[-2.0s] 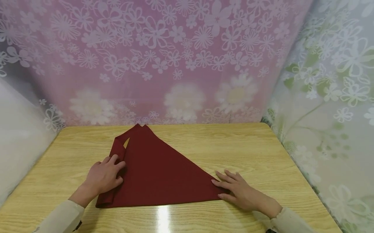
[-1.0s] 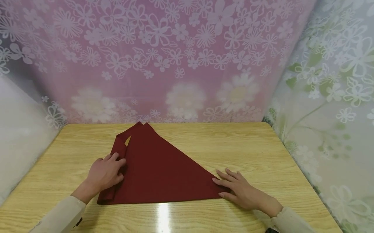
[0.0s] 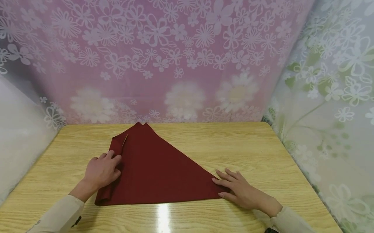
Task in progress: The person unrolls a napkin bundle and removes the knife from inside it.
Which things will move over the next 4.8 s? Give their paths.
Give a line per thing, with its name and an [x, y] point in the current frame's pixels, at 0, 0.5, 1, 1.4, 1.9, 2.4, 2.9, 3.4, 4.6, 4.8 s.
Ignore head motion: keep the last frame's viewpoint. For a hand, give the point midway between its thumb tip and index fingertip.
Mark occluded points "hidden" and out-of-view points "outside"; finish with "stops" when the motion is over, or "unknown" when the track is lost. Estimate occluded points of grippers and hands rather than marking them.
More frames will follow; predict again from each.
gold table knife: [124, 141] [115, 143] stops
left hand: [119, 167] [114, 165] [118, 168] [118, 169] [118, 171] [119, 172] [117, 174] stops

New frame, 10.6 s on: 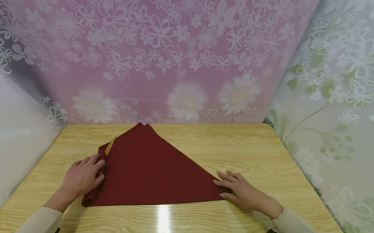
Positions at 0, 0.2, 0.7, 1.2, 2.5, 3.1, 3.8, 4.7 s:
left hand: [106, 169] [107, 170] [108, 172] [108, 172] [108, 175] [108, 175] [108, 175] [110, 177]

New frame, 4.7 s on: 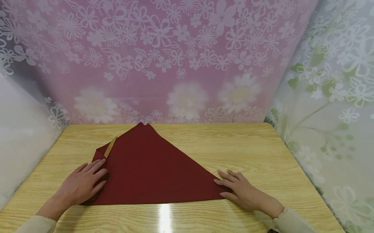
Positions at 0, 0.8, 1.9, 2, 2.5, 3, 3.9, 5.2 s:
left hand: [111, 176] [108, 175] [104, 174] [103, 174] [102, 173] [100, 173] [91, 174] [94, 172]

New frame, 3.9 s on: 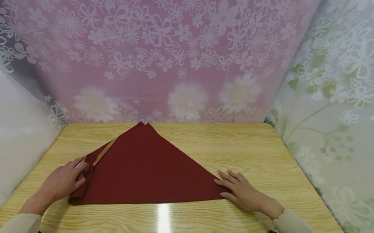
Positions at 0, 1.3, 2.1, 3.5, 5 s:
left hand: [92, 173] [94, 171] [100, 177] [98, 179] [95, 179]

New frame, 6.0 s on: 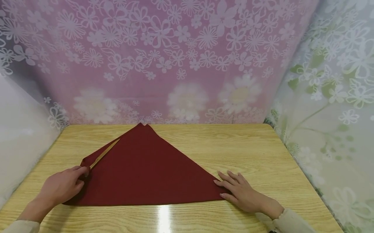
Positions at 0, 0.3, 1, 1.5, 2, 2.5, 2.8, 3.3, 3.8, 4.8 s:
gold table knife: [104, 154] [104, 154] [104, 154] [104, 154] [104, 154] [104, 154] [104, 154] [104, 154] [104, 154] [100, 162]
left hand: [89, 179] [86, 179] [78, 180] [71, 183] [76, 190] [77, 185] [77, 185] [77, 186] [80, 187] [74, 184]

